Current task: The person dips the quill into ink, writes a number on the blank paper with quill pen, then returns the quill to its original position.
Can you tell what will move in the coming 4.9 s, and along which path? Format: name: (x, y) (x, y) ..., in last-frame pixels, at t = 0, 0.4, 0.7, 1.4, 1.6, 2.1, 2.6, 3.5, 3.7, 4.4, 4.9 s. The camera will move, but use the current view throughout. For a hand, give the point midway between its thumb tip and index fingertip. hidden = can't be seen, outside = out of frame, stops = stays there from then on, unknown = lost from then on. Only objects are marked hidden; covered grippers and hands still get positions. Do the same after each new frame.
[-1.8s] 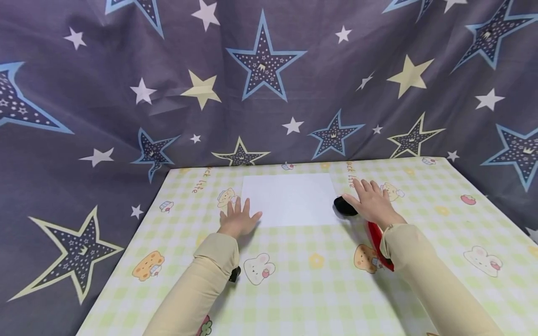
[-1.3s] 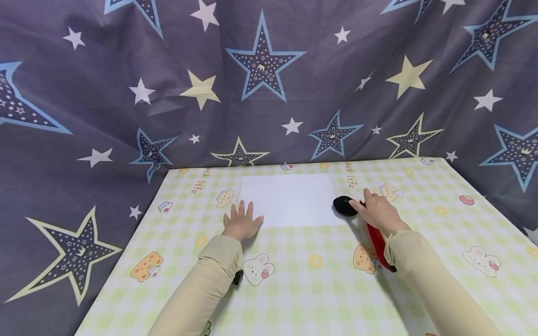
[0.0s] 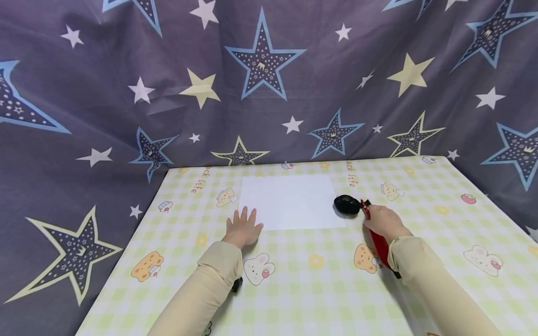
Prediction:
white sheet of paper: (289, 202) (290, 206) (290, 209) (292, 217) (293, 222) (292, 227) stops
red feather quill pen: (377, 237) (377, 238) (376, 237) (376, 237) (377, 237) (376, 237) (373, 233) (369, 227) (368, 227) (364, 226) (352, 211)
right hand: (359, 220) (358, 221) (358, 220) (359, 220) (359, 221) (359, 221) (357, 215) (353, 206) (353, 205) (349, 204) (352, 200)

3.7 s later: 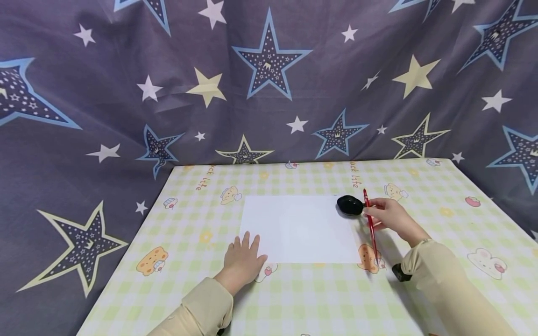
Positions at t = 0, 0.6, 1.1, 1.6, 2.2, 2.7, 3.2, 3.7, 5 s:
red feather quill pen: (371, 227) (367, 226) (356, 211) (367, 202) (385, 176) (386, 184) (386, 188) (383, 189) (368, 177)
right hand: (356, 205) (352, 205) (355, 200) (353, 202) (356, 192) (358, 194) (358, 195) (360, 199) (345, 187)

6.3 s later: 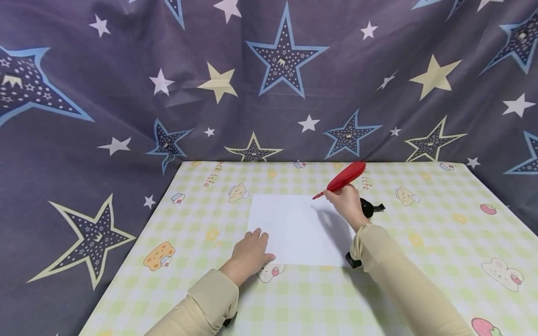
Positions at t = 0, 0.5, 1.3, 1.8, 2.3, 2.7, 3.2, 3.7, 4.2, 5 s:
red feather quill pen: (340, 181) (336, 183) (329, 185) (328, 185) (328, 187) (328, 188) (327, 188) (326, 190) (327, 192) (327, 196)
right hand: (318, 191) (315, 193) (309, 195) (310, 197) (309, 198) (308, 199) (308, 200) (308, 202) (308, 205) (308, 209)

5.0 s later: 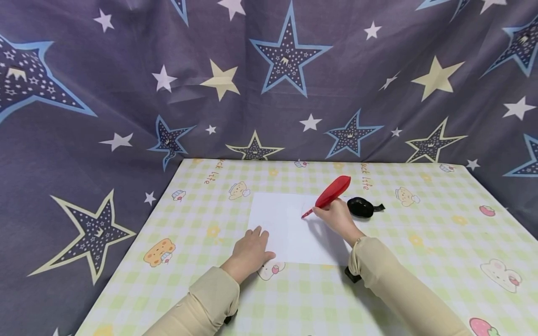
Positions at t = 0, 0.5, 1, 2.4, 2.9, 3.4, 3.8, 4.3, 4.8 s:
red feather quill pen: (328, 195) (328, 198) (329, 201) (335, 208) (338, 210) (341, 211) (344, 212) (349, 211) (353, 210)
right hand: (309, 208) (310, 211) (310, 215) (316, 222) (319, 225) (322, 227) (325, 227) (329, 227) (333, 224)

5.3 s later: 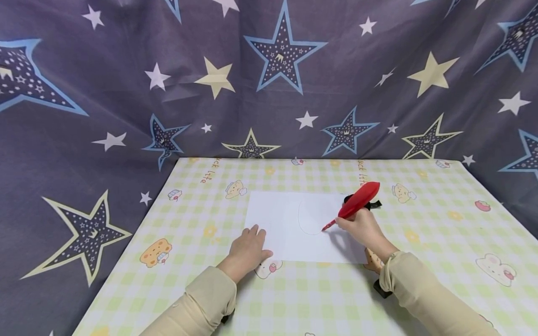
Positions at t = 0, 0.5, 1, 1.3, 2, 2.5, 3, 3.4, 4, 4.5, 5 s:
red feather quill pen: (351, 205) (353, 204) (353, 201) (352, 199) (348, 194) (344, 193) (342, 191) (340, 191) (335, 190) stops
right hand: (331, 220) (333, 217) (333, 213) (332, 211) (330, 206) (327, 205) (324, 204) (322, 203) (318, 202) (316, 202) (314, 202)

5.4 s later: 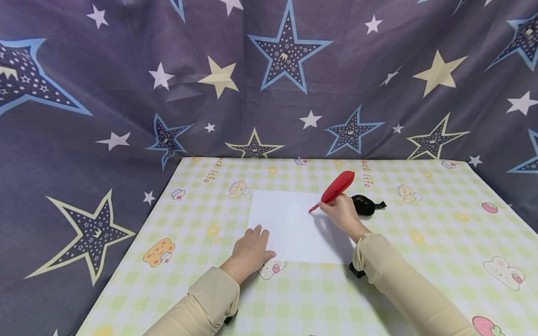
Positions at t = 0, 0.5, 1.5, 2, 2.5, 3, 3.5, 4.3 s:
red feather quill pen: (333, 191) (330, 191) (328, 193) (327, 194) (327, 195) (331, 189) (342, 183) (357, 175)
right hand: (315, 203) (313, 203) (310, 204) (309, 206) (309, 207) (312, 201) (320, 195) (332, 187)

